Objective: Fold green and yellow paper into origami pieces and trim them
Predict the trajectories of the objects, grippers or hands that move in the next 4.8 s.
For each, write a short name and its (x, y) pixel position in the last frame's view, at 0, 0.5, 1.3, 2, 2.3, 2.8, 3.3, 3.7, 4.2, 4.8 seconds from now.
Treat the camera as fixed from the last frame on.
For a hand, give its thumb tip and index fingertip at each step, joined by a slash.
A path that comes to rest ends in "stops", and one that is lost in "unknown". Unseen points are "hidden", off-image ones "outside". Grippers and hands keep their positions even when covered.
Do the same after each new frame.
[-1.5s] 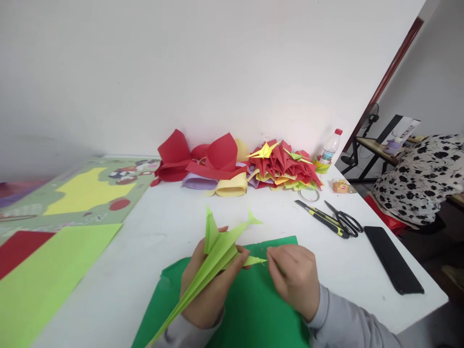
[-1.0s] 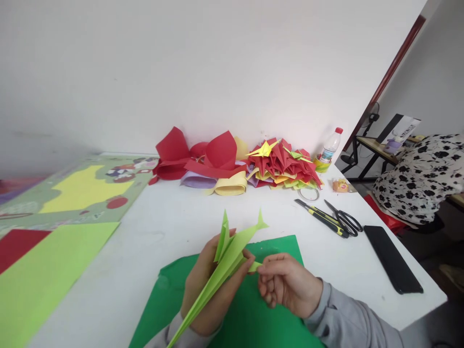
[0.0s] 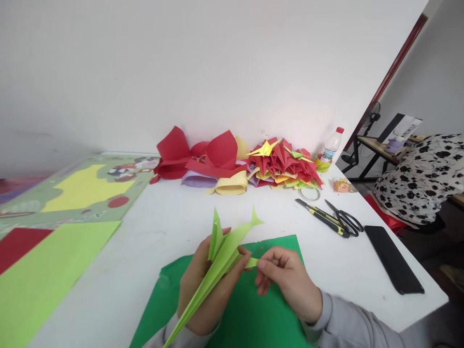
light green origami figure: (226, 255) (218, 254) (241, 280) (233, 295) (235, 295) (236, 287) (239, 280) (238, 280) (239, 270) (237, 267)
right hand: (258, 258)/(260, 270) (260, 262)/(263, 279) (276, 263)/(267, 255) (263, 300)/(273, 285) (266, 311)/(282, 288) (272, 268)/(277, 271) (276, 258)/(276, 254) (270, 256)/(277, 261) (275, 246)/(277, 239) (273, 243)/(272, 253)

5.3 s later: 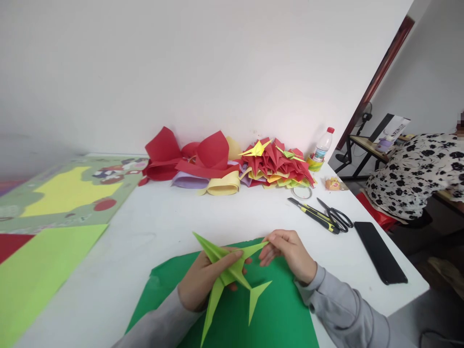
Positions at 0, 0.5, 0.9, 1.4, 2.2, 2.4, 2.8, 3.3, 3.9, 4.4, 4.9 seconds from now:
light green origami figure: (227, 265) (229, 266) (231, 267) (213, 242) (221, 240) (221, 240) (215, 248) (217, 254) (235, 308) (238, 328) (238, 324)
left hand: (248, 251)/(247, 259) (250, 252)/(246, 260) (251, 253)/(248, 260) (223, 230)/(225, 224) (243, 254)/(234, 224) (245, 255)/(241, 235) (245, 254)/(245, 236) (252, 254)/(239, 233) (247, 251)/(260, 262) (270, 293)/(256, 290) (263, 287)/(244, 290)
right hand: (266, 236)/(263, 246) (262, 238)/(264, 250) (263, 238)/(265, 251) (243, 267)/(250, 271) (257, 260)/(251, 262) (255, 261)/(252, 260) (252, 255)/(257, 253) (255, 247)/(261, 250) (258, 261)/(262, 257) (252, 281)/(253, 278) (254, 271)/(256, 271)

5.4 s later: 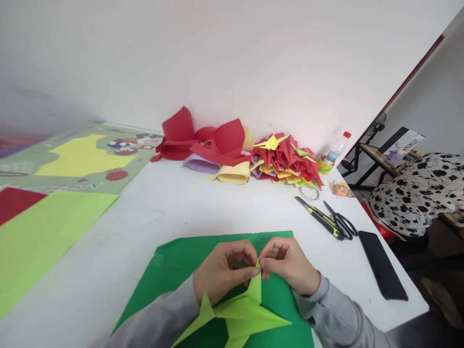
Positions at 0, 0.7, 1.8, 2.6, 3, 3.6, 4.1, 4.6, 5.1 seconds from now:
light green origami figure: (246, 314) (228, 323) (217, 327) (217, 330) (216, 330) (218, 321) (220, 319) (221, 317) (223, 314)
left hand: (266, 272)/(256, 270) (255, 283)/(253, 275) (250, 298)/(250, 288) (252, 306)/(253, 299) (252, 307)/(251, 299) (250, 289)/(249, 282) (250, 284)/(250, 276) (249, 283)/(248, 274) (251, 281)/(250, 272)
right hand: (253, 268)/(261, 263) (262, 279)/(258, 276) (261, 291)/(257, 283) (259, 307)/(257, 300) (261, 306)/(256, 303) (259, 271)/(256, 281) (256, 274)/(258, 281) (264, 250)/(275, 261) (255, 266)/(257, 275)

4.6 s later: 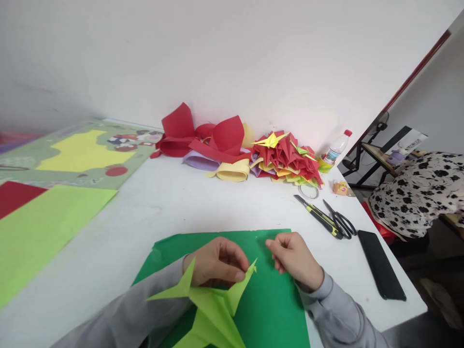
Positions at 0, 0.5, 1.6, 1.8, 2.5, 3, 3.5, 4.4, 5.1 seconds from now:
light green origami figure: (215, 313) (218, 310) (218, 308) (219, 309) (218, 314) (222, 309) (225, 311) (228, 310) (227, 308)
left hand: (245, 280)/(245, 271) (247, 278)/(246, 269) (243, 271)/(246, 259) (242, 272)/(248, 257) (246, 276)/(248, 265) (246, 272)/(249, 258) (248, 271)/(250, 262) stops
right hand: (261, 247)/(272, 259) (251, 263)/(254, 272) (259, 269)/(247, 269) (260, 269)/(246, 271) (256, 268)/(252, 287) (256, 262)/(255, 270) (251, 264)/(254, 269) (253, 266)/(255, 271) (255, 258)/(256, 271)

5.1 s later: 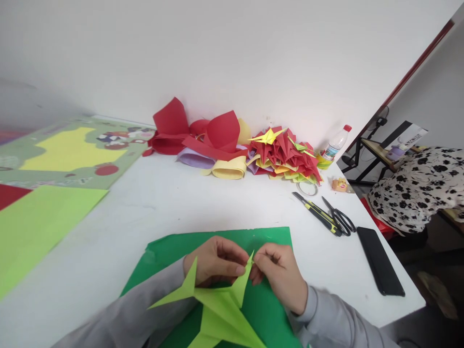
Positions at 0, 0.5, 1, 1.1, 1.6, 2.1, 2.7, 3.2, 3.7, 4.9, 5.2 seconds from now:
light green origami figure: (223, 309) (221, 310) (224, 302) (224, 301) (227, 304) (227, 296) (232, 307) (233, 308) (239, 290) (257, 220) (259, 225)
left hand: (247, 273)/(246, 263) (245, 273)/(248, 262) (246, 265)/(247, 256) (246, 262)/(247, 254) (248, 255)/(250, 254) (247, 247)/(245, 248) (251, 252)/(246, 253) (252, 245)/(248, 253) (251, 254)/(246, 252) (245, 236)/(243, 225) (239, 230)/(240, 224)
right hand: (252, 257)/(253, 271) (247, 263)/(252, 270) (255, 255)/(253, 263) (256, 261)/(252, 262) (254, 258)/(247, 264) (242, 255)/(248, 268) (241, 263)/(250, 275) (241, 264)/(250, 274) (250, 244)/(255, 261) (272, 227)/(274, 232) (271, 230)/(272, 237)

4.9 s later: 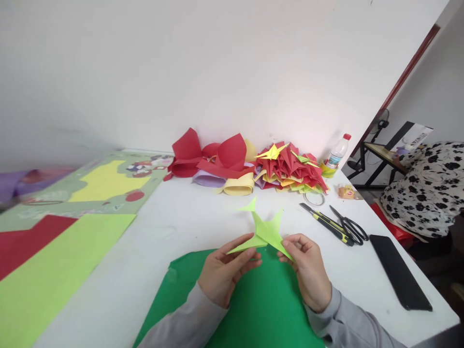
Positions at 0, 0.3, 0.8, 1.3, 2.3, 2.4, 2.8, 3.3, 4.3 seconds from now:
light green origami figure: (268, 233) (269, 238) (270, 246) (283, 269) (286, 253) (287, 254) (284, 254) (285, 255) (279, 268)
left hand: (257, 250)/(255, 239) (252, 244)/(252, 238) (262, 256)/(261, 248) (272, 269)/(274, 273) (261, 268)/(261, 271) (260, 269)/(263, 270) (261, 269)/(263, 271) (263, 262)/(262, 267) (271, 275)/(264, 276)
right hand: (282, 239)/(284, 244) (282, 242)/(283, 249) (281, 255)/(284, 260) (264, 278)/(268, 271) (270, 267)/(265, 273) (271, 268)/(265, 274) (269, 264)/(266, 260) (270, 264)/(267, 261) (271, 272)/(267, 262)

